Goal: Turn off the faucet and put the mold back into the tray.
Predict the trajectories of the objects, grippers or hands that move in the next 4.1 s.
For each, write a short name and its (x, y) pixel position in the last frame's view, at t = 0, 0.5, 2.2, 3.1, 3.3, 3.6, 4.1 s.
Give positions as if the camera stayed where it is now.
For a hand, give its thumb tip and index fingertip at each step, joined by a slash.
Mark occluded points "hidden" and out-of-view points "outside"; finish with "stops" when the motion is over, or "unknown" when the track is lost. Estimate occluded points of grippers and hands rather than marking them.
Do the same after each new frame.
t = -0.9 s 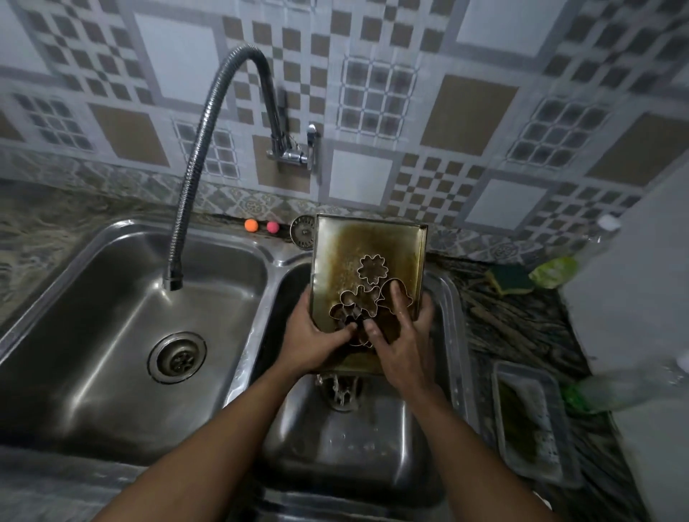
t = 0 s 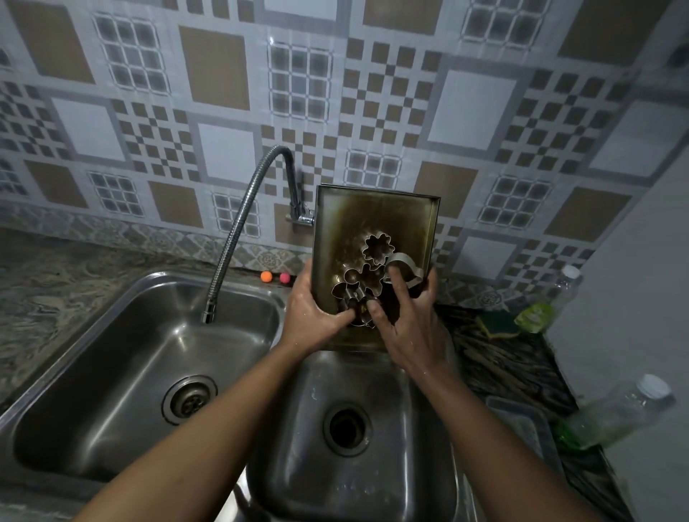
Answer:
stack of metal baking trays: (372, 267) (382, 238) (446, 70) (465, 72) (464, 71) (472, 74) (462, 114)
bunch of metal cookie cutters: (371, 278) (379, 254) (429, 133) (445, 132) (446, 131) (450, 136) (438, 177)
left hand: (357, 305)/(332, 261) (363, 283)/(319, 224) (386, 147)/(334, 121) (393, 142)/(349, 139) (391, 147)/(358, 148) (394, 145)/(355, 143) (393, 181)/(354, 161)
right hand: (371, 300)/(393, 260) (369, 283)/(398, 241) (407, 166)/(441, 146) (426, 160)/(478, 138) (422, 158)/(464, 125) (423, 165)/(458, 127) (417, 200)/(448, 181)

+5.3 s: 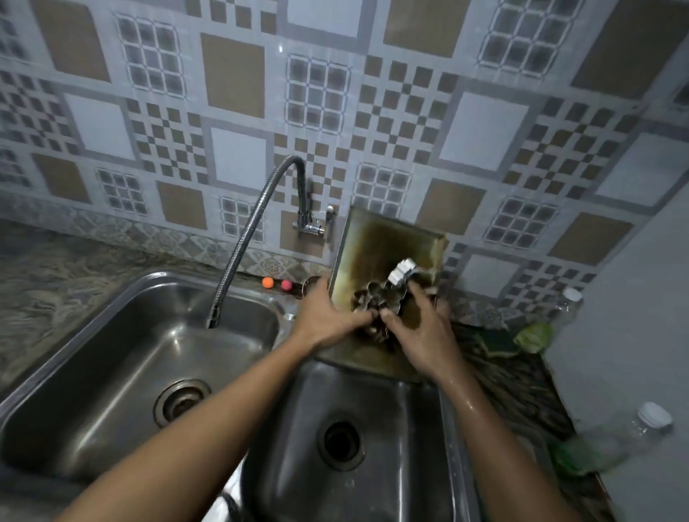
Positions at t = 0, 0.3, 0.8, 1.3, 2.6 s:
stack of metal baking trays: (382, 293) (327, 401) (180, 389) outside outside
bunch of metal cookie cutters: (384, 299) (331, 388) (188, 376) (10, 320) outside
left hand: (374, 317)/(351, 287) (321, 401)/(303, 404) (173, 383)/(163, 378) outside outside
right hand: (384, 308)/(411, 276) (323, 396)/(351, 369) (165, 386)/(218, 355) outside/(55, 305) outside/(22, 315)

